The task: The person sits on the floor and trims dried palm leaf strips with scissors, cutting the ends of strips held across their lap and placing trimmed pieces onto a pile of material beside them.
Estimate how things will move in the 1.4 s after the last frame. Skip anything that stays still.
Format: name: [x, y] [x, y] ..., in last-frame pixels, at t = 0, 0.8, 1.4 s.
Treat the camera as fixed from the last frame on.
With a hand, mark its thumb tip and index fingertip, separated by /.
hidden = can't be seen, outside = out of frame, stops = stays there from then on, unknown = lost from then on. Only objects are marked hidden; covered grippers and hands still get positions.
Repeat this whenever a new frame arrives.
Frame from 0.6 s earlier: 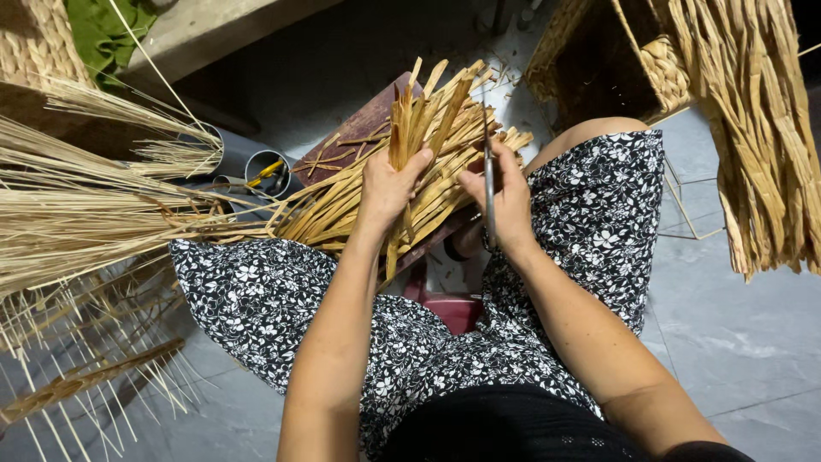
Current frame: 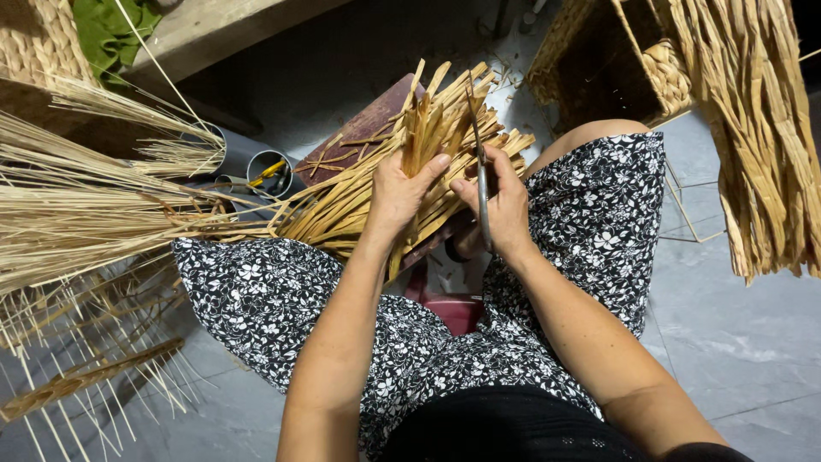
metal scissors: [480, 160] [486, 159] [522, 146]
small bunch of dried palm strips: [418, 154] [421, 156] [371, 135]
left hand: [447, 158]/[440, 152] [454, 158]/[449, 161] [399, 118]/[397, 123]
right hand: [452, 182]/[475, 149] [460, 180]/[472, 162] [496, 160]/[498, 153]

